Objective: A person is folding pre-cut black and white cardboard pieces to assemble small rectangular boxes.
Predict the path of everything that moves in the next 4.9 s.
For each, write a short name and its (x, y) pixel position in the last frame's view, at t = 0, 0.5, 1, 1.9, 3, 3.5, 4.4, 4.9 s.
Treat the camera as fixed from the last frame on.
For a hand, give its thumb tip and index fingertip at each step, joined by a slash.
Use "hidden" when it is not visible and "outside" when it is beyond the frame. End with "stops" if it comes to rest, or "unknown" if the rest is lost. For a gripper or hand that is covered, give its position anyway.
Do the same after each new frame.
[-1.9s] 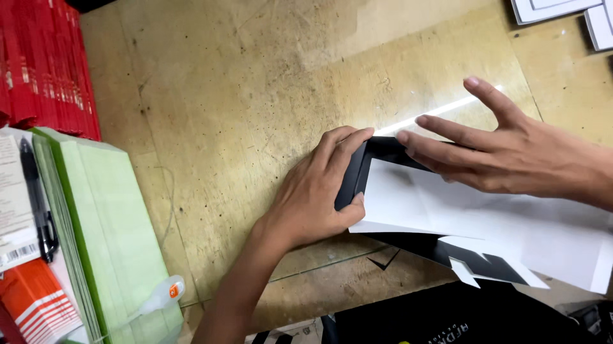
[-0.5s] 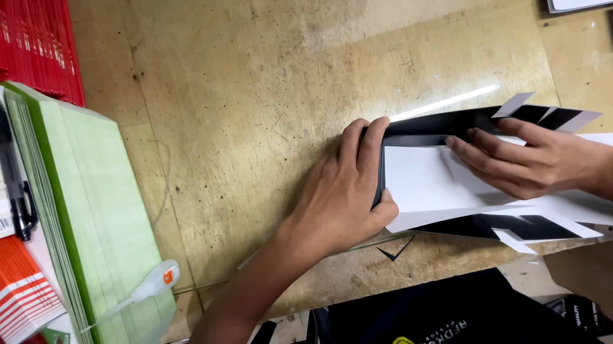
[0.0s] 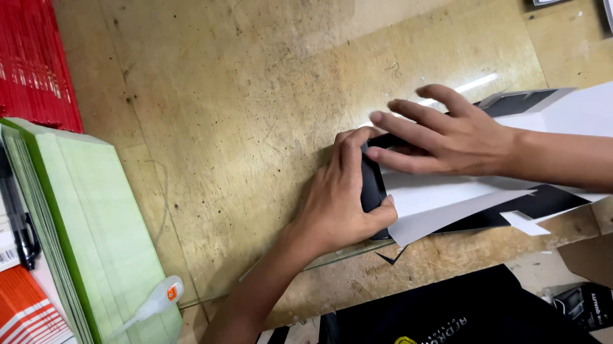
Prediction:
black and white cardboard box: (445, 183) (443, 183) (443, 180) (449, 178) (373, 121) (355, 122) (374, 143) (393, 144)
left hand: (389, 201)/(375, 134) (383, 198)/(361, 135) (383, 197)/(362, 127) (382, 191)/(364, 133) (324, 93)/(319, 72) (314, 64)/(308, 30) (335, 78)/(337, 69) (343, 92)/(352, 74)
right hand: (401, 139)/(373, 146) (378, 121)/(335, 110) (370, 132)/(333, 127) (383, 134)/(330, 112) (445, 49)/(420, 4) (406, 63)/(395, 37) (410, 63)/(405, 58) (410, 68)/(378, 51)

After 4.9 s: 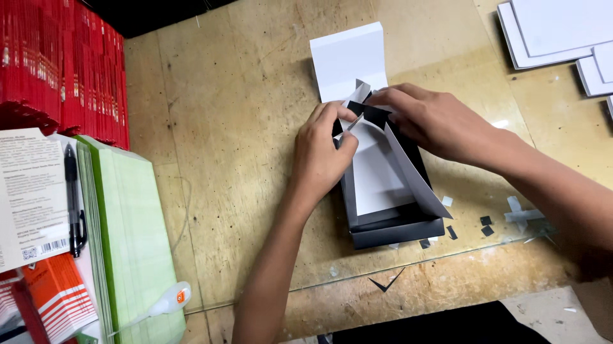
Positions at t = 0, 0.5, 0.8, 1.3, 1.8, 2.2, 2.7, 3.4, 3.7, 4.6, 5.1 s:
black and white cardboard box: (385, 180) (386, 186) (378, 202) (384, 207) (384, 207) (386, 207) (390, 208) (396, 214) (393, 213) (369, 162) (372, 160)
left hand: (344, 134)/(352, 120) (346, 120)/(347, 127) (336, 134)/(339, 128) (349, 124)/(347, 130) (354, 129)/(353, 135) (341, 117)/(354, 122) (356, 124)/(358, 117) (345, 131)/(361, 153) (334, 139)/(368, 160) (339, 135)/(358, 153) (345, 133)/(361, 153)
right hand: (401, 118)/(374, 103) (380, 123)/(374, 120) (385, 145)/(376, 145) (396, 143)/(380, 143) (382, 149)/(370, 147) (369, 143)/(372, 114) (372, 137)/(372, 131) (392, 137)/(382, 140) (396, 140)/(386, 142) (403, 128)/(392, 151) (409, 132)/(395, 145)

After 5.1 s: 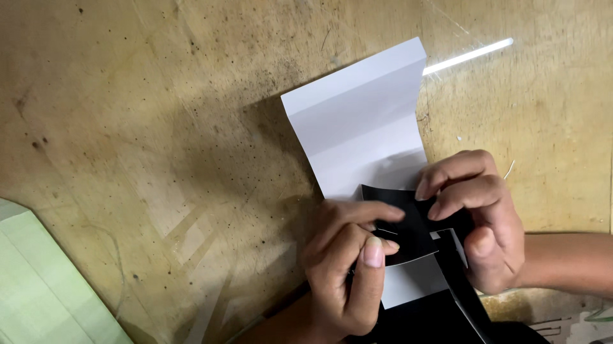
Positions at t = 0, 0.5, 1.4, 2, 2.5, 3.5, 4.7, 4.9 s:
black and white cardboard box: (417, 285) (414, 280) (421, 298) (446, 296) (428, 302) outside (421, 302) (418, 300)
left hand: (372, 245)/(393, 252) (369, 240)/(397, 237) (376, 238)/(377, 237) (406, 283)/(399, 270) (406, 238)/(390, 221) outside/(403, 338) (354, 236)/(370, 226) (357, 225)/(362, 225)
right hand: (491, 239)/(441, 213) (539, 259)/(436, 202) (517, 337)/(426, 213) (492, 257)/(458, 217) (454, 319)/(431, 237) outside/(430, 318) (414, 189)/(382, 190) (412, 190)/(382, 196)

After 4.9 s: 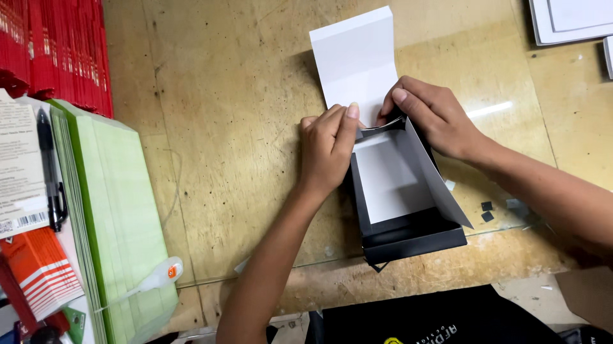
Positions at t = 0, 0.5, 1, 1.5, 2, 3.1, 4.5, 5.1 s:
black and white cardboard box: (400, 186) (402, 187) (402, 188) (401, 188) (403, 191) (412, 181) (422, 190) (431, 194)
left hand: (355, 109)/(362, 132) (363, 118)/(356, 136) (374, 123)/(366, 135) (364, 121)/(339, 87) (364, 138)/(360, 110) (371, 132)/(364, 121) (375, 174)/(376, 154) (378, 158)/(375, 148)
right hand: (389, 91)/(375, 110) (388, 96)/(376, 111) (383, 118)/(390, 128) (383, 117)/(383, 84) (395, 111)/(409, 65) (476, 148)/(472, 144) (458, 144)/(437, 128) (444, 155)/(431, 125)

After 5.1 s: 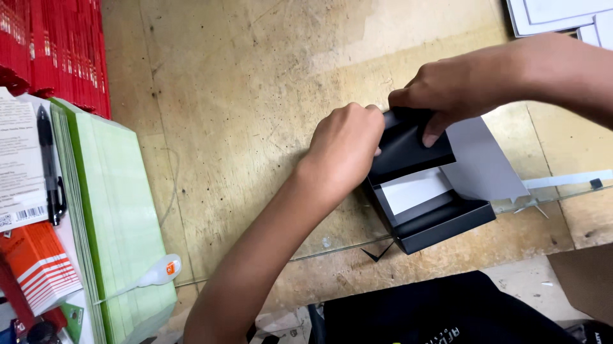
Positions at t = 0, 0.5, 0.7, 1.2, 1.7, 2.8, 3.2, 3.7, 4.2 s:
black and white cardboard box: (421, 180) (424, 182) (423, 180) (424, 180) (440, 161) (441, 89) (412, 96) (406, 120) (412, 123)
left hand: (369, 148)/(366, 138) (354, 141)/(365, 130) (361, 138)/(367, 129) (361, 137)/(369, 131) (365, 135)/(369, 135) (449, 184)/(455, 128) (382, 143)/(391, 142) (372, 180)/(387, 170) (372, 176)/(389, 176)
right hand: (432, 142)/(418, 114) (431, 144)/(406, 112) (442, 142)/(409, 107) (414, 107)/(409, 108) (393, 90)/(404, 83) (477, 150)/(459, 124) (436, 154)/(436, 148) (438, 167)/(429, 144) (435, 141)/(425, 142)

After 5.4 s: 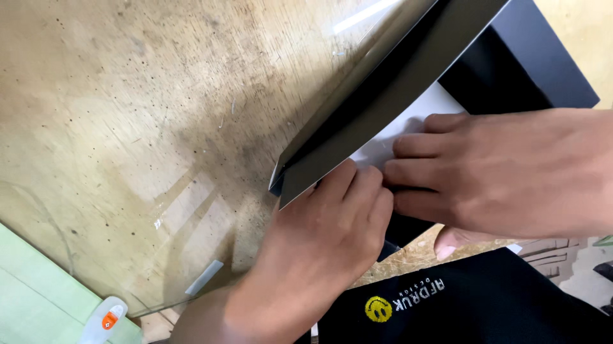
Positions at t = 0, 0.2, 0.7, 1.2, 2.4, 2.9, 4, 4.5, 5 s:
black and white cardboard box: (431, 110) (429, 112) (429, 118) (417, 120) (409, 152) (406, 155) (318, 76) hidden hidden
left hand: (358, 193)/(363, 218) (356, 192)/(362, 217) (359, 184)/(365, 210) (420, 303)/(368, 219) (357, 267)/(337, 226) (364, 274)/(342, 236) (332, 276)/(243, 335) (373, 219)/(340, 188) (363, 240)/(352, 201)
right hand: (436, 262)/(411, 198) (421, 228)/(402, 192) (408, 258)/(424, 205) (407, 244)/(425, 207) (394, 265)/(365, 191) (450, 243)/(445, 184) (380, 153)/(348, 159) unknown

